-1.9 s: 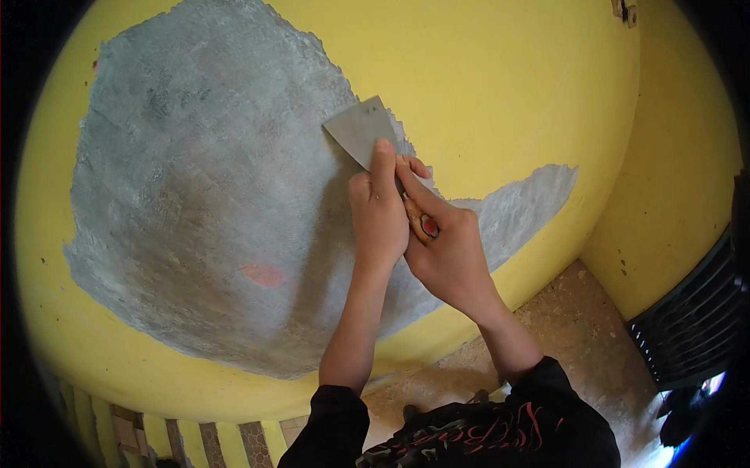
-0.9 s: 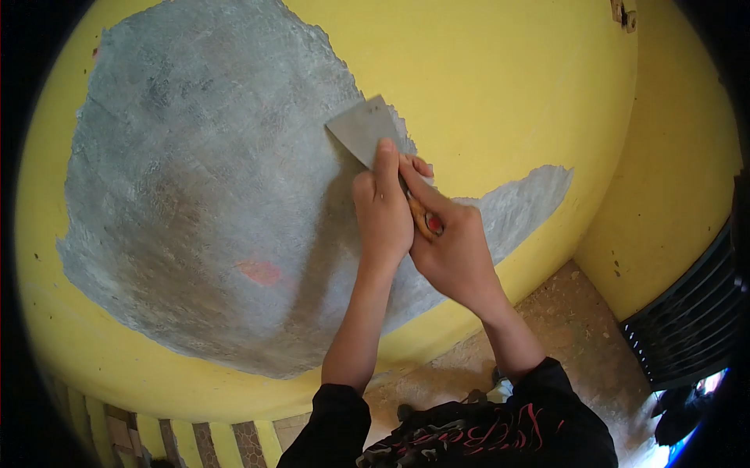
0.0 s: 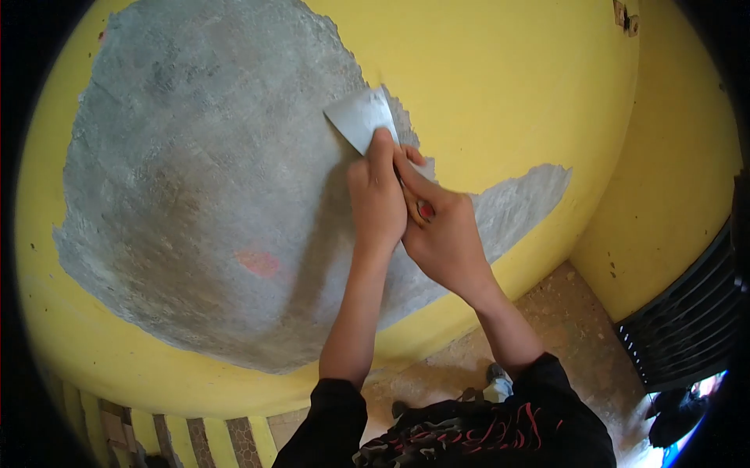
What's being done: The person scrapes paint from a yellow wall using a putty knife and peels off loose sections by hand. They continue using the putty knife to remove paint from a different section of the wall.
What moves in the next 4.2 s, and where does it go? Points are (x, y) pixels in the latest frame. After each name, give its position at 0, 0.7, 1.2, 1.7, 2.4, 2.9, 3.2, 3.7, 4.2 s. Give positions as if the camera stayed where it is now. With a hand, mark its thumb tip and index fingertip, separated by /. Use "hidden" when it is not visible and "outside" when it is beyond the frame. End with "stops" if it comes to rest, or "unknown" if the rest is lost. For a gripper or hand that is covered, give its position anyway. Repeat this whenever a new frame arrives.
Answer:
putty knife with wooden handle: (370, 128) (365, 124) (362, 122) (359, 124) (365, 107) (369, 102) (368, 112) (362, 108) (361, 92)
left hand: (381, 138)/(414, 181) (376, 124)/(409, 168) (372, 122)/(406, 167) (366, 129)/(403, 171) (374, 100)/(409, 144) (376, 98)/(415, 136) (374, 105)/(412, 143) (375, 101)/(412, 142) (374, 80)/(413, 125)
right hand: (405, 214)/(398, 153) (408, 217)/(393, 143) (403, 213)/(388, 141) (395, 217)/(386, 154) (409, 195)/(390, 128) (422, 182)/(402, 117) (419, 189)/(398, 126) (415, 183)/(394, 122) (415, 172)/(391, 108)

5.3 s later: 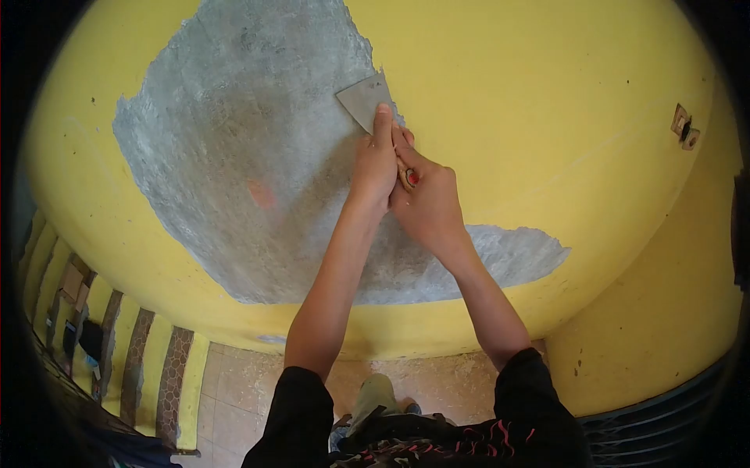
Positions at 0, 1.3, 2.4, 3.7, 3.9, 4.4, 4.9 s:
putty knife with wooden handle: (373, 108) (373, 100) (375, 92) (381, 96) (373, 94) (372, 100) (371, 86)
left hand: (379, 97)/(406, 137) (382, 92)/(413, 130) (381, 90)/(412, 135) (383, 91)/(409, 134) (377, 90)/(401, 136) (379, 98)/(396, 141) (380, 86)/(390, 133)
right hand: (395, 172)/(393, 123) (399, 161)/(393, 112) (395, 162)/(395, 110) (396, 164)/(398, 121) (388, 166)/(391, 122) (380, 169)/(385, 124) (374, 151)/(381, 121)

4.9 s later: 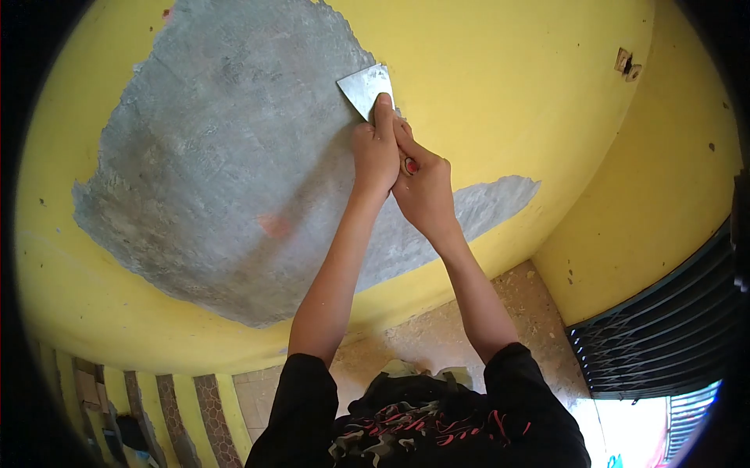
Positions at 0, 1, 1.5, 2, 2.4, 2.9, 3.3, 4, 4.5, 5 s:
putty knife with wooden handle: (374, 96) (372, 93) (370, 103) (360, 99) (354, 99) (357, 92) (358, 95) (358, 93) (360, 152) (456, 275)
left hand: (386, 96)/(403, 138) (384, 94)/(404, 138) (382, 96)/(400, 139) (372, 102)/(380, 150) (369, 101)/(368, 147) (372, 98)/(371, 144) (373, 100)/(372, 144) (372, 98)/(379, 148) (380, 159)/(384, 191) (379, 258)/(380, 251)
right hand: (393, 158)/(390, 127) (391, 160)/(392, 122) (387, 161)/(387, 125) (361, 170)/(368, 131) (350, 175)/(359, 127) (351, 167)/(366, 120) (361, 174)/(367, 122) (363, 174)/(369, 124) (382, 218)/(387, 174) (520, 443)/(526, 439)

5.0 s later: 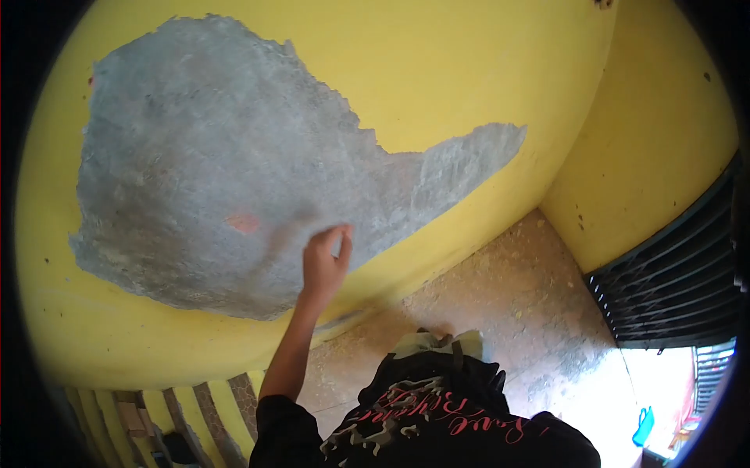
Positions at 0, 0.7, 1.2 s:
putty knife with wooden handle: (439, 239) (511, 297) (481, 222)
left hand: (347, 235)/(348, 228) (389, 154)/(366, 119) (440, 287)/(445, 267)
right hand: (544, 404)/(550, 399) (506, 309)/(510, 298) (474, 251)/(483, 231)

